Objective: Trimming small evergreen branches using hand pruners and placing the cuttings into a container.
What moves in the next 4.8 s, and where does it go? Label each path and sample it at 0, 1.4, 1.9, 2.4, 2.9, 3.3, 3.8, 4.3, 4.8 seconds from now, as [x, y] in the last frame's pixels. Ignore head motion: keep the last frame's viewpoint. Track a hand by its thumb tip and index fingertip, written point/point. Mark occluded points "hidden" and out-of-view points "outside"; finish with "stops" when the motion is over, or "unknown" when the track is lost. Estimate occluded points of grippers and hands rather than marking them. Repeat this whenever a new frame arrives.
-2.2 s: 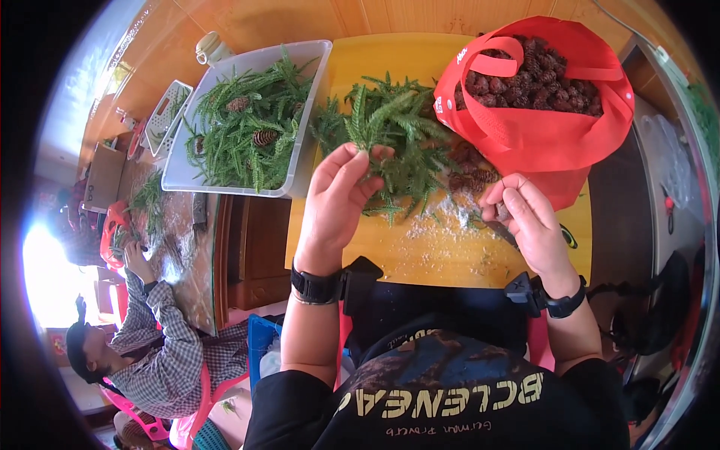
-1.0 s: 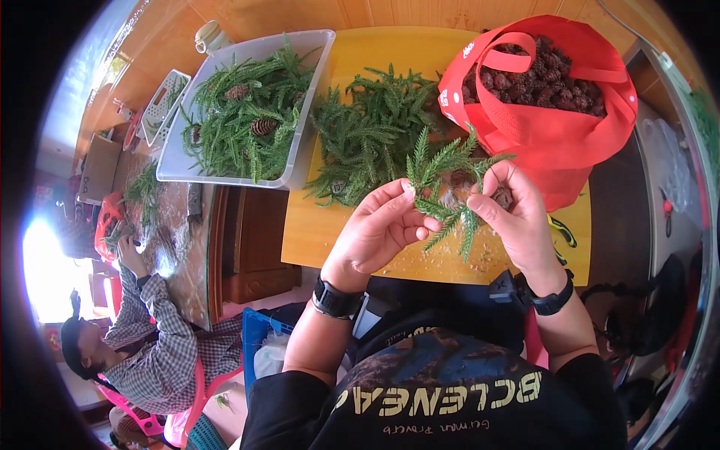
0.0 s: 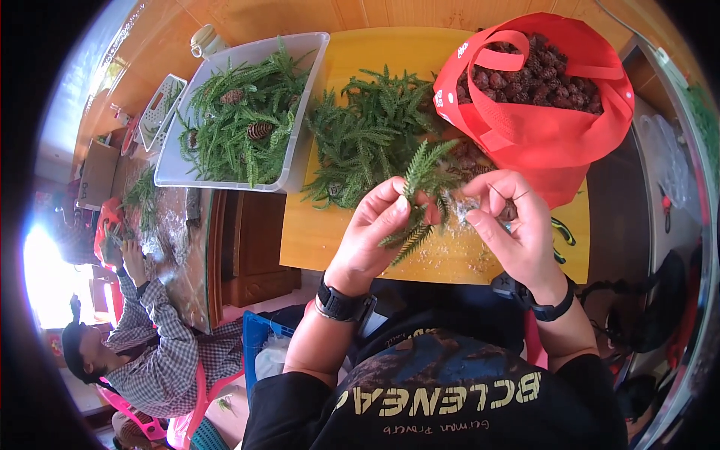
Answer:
green evergreen sprig: [419, 193] [440, 196] [431, 189] [438, 199] [435, 205] [432, 208] [435, 208] [437, 216] [447, 237]
small brown pine cone: [506, 211] [499, 204] [472, 232] [457, 217] [457, 213] [452, 211] [450, 211] [453, 213] hidden
left hand: [404, 206]/[419, 197] [421, 202]/[417, 187] [417, 192]/[412, 179] [426, 205]/[421, 193] [440, 216]/[433, 204] [436, 211]/[430, 199] [437, 214]/[431, 200] [447, 229]/[434, 216] [448, 245]/[449, 235]
right hand: [473, 213]/[497, 212] [472, 199]/[492, 193] [471, 245]/[465, 214] [453, 233]/[474, 188] [454, 227]/[464, 164] [448, 227]/[447, 169] [450, 226]/[451, 184] [465, 230]/[461, 186] [466, 239]/[464, 215]

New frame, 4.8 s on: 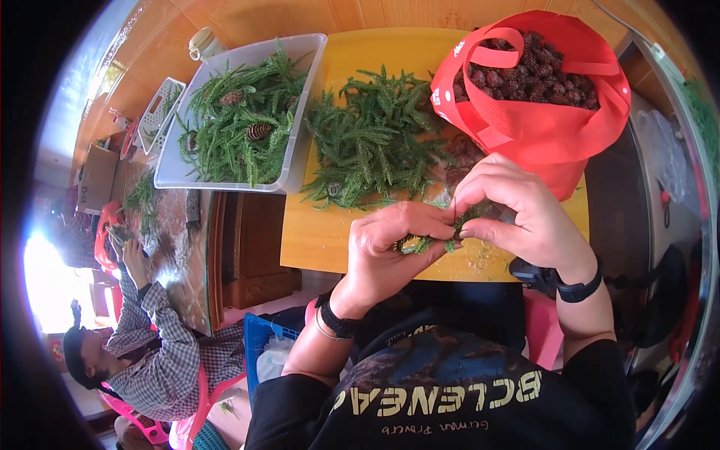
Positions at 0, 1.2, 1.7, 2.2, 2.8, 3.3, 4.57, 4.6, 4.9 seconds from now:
green evergreen sprig: [444, 234] [454, 222] [443, 245] [457, 246] [459, 256] [466, 272] [456, 283] [455, 283] [456, 249]
small brown pine cone: hidden hidden hidden [448, 257] [444, 264] [450, 275] [439, 282] [440, 280] [447, 256]
yellow and black pliers: [546, 218] [546, 218] [540, 215] [538, 214] [550, 223] [536, 257] [515, 253] [515, 252] [523, 235]
thin wire piece: hidden hidden hidden hidden [458, 229] [473, 239] [469, 245] [469, 245] [461, 224]
left hand: [446, 242]/[446, 231] [451, 240]/[446, 229] [444, 241]/[450, 232] [445, 259]/[426, 236] [443, 268]/[426, 245] [444, 277]/[438, 253] [438, 275]/[429, 248] [438, 273]/[429, 247] [451, 257]/[433, 239]
right hand: [464, 235]/[461, 211] [474, 233]/[477, 225] [477, 229]/[469, 218] [550, 244]/[552, 221] [562, 242]/[571, 231] [544, 283]/[561, 272] [529, 281]/[546, 256] [529, 280]/[547, 256] [536, 267]/[561, 247]

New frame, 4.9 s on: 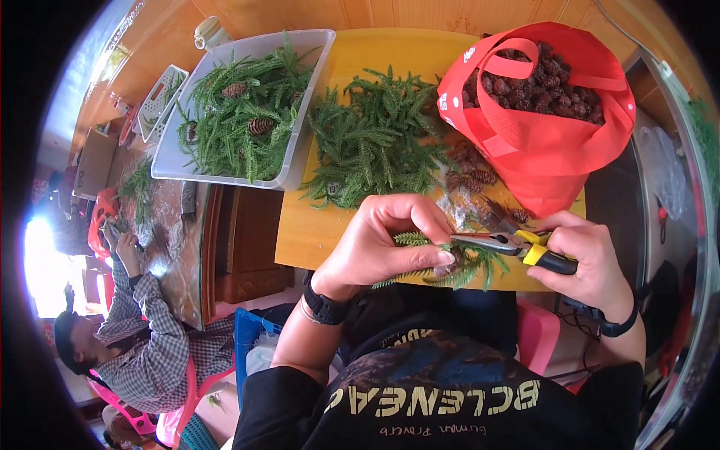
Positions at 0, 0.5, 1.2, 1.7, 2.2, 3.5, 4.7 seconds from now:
green evergreen sprig: [456, 258] [414, 181] [443, 234] [461, 269] [459, 271] [452, 274] [443, 238]
small brown pine cone: [447, 264] [441, 255] [432, 242] [454, 271] [449, 270] [441, 270] hidden
yellow and black pliers: [522, 246] [517, 226] [518, 225] [519, 217] stops
left hand: [450, 266]/[433, 247] [438, 218]/[450, 210] [426, 231]/[413, 211] [453, 264]/[441, 243] [449, 262]/[442, 244] [444, 260]/[433, 241] [456, 250]/[448, 238]
right hand: [533, 279]/[559, 260] [523, 259]/[546, 248] [533, 241]/[547, 236] [485, 240]/[492, 232] [468, 251]/[482, 229] [481, 240]/[478, 219] [488, 225]/[493, 207]

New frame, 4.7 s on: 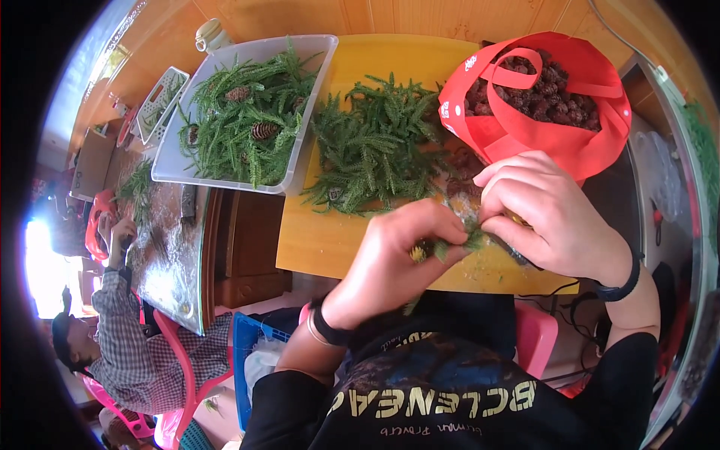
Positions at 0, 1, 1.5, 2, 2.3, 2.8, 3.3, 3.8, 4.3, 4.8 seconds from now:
green evergreen sprig: [448, 244] [460, 291] [458, 278] [447, 243] [459, 281] [454, 220] [455, 240] [466, 218] [464, 216] [471, 238]
small brown pine cone: hidden [452, 287] [452, 278] [452, 281] [452, 282] hidden hidden hidden hidden [467, 252]
thin wire piece: hidden [477, 254] [474, 243] [480, 226] [479, 245] [480, 233] [482, 227] [487, 238] [476, 224] [465, 211]
left hand: [460, 255]/[453, 244] [457, 274]/[451, 256] [458, 267]/[449, 251] [457, 252]/[453, 242] [457, 269]/[446, 252] [454, 255]/[461, 250] [457, 255]/[457, 245] [458, 250]/[476, 246] [457, 250]/[476, 242] [464, 246]/[460, 218]
right hand: [492, 232]/[497, 214] [494, 253]/[497, 232] [495, 238]/[501, 224] [496, 225]/[499, 208] [499, 244]/[498, 227] [500, 228]/[508, 217] [511, 233]/[507, 217] [501, 243]/[504, 234] [502, 243]/[506, 219] [522, 259]/[535, 224]

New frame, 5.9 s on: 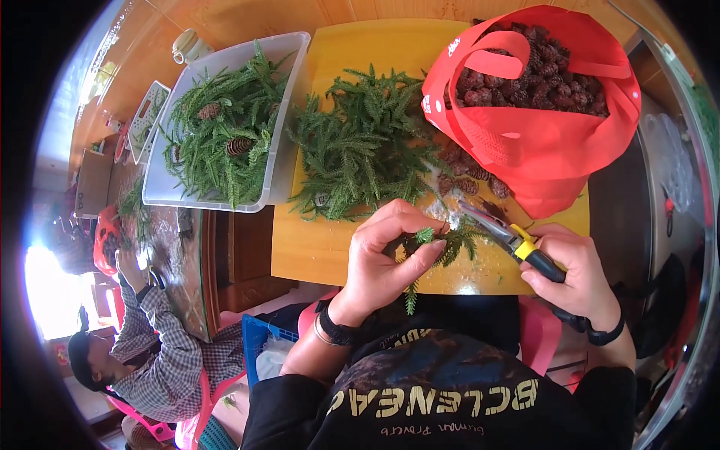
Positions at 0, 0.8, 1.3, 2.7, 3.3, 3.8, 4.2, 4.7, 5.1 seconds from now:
green evergreen sprig: [441, 243] [438, 243] [439, 248] [443, 251] [441, 253] [436, 259] [424, 263] [413, 266] [402, 264]
yellow and black pliers: [513, 240] [506, 243] [511, 248] [513, 245] [508, 247] [510, 257] [512, 270] [521, 285] [507, 300]
left hand: [439, 244]/[439, 229] [439, 241]/[441, 225] [440, 246]/[442, 230] [437, 249]/[435, 233] [428, 249]/[427, 233] [430, 260]/[426, 243] [426, 267]/[419, 252] [430, 278]/[429, 261] [417, 282]/[411, 264]
right hand: [532, 274]/[537, 268] [526, 272]/[547, 267] [531, 271]/[556, 274] [536, 268]/[560, 274] [530, 280]/[548, 271] [538, 281]/[562, 274] [538, 298]/[556, 288] [549, 311]/[544, 308] [560, 327]/[554, 351]

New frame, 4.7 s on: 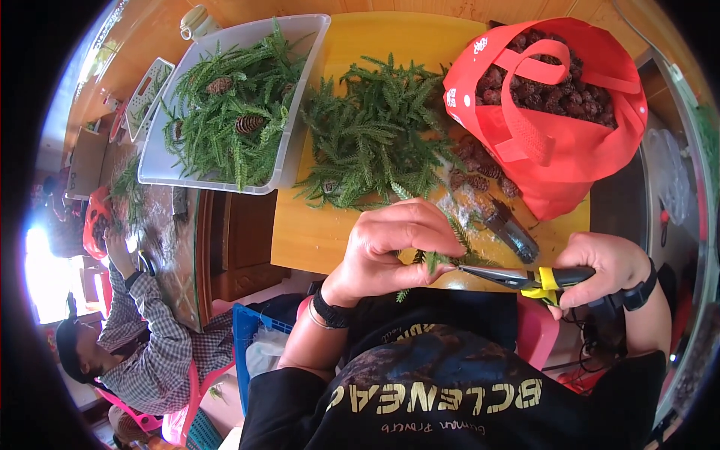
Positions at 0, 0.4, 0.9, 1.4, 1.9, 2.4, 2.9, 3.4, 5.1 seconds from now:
green evergreen sprig: [434, 258] [426, 255] [441, 253] [438, 251] [439, 254] [441, 257] [440, 284] [444, 273] [438, 296]
small brown pine cone: hidden hidden [433, 256] [432, 253] [431, 256] [429, 257] [427, 277] [431, 270] [428, 293]
yellow and black pliers: [533, 281] [523, 295] [518, 237] [511, 239] [511, 245] [510, 243] [510, 243] [511, 247] [515, 247]
left hand: [450, 270]/[451, 253] [441, 274]/[434, 255] [436, 247]/[435, 232] [435, 241]/[429, 233] [435, 244]/[431, 234] [434, 242]/[431, 234] [433, 259]/[430, 252] [439, 256]/[430, 247] [433, 279]/[423, 259]
right hand: [560, 307]/[553, 305] [573, 321]/[565, 345] [543, 275]/[558, 256] [542, 270]/[558, 259] [541, 277]/[557, 266] [538, 280]/[555, 267] [537, 266]/[554, 255] [547, 272]/[564, 268] [546, 257]/[559, 251]

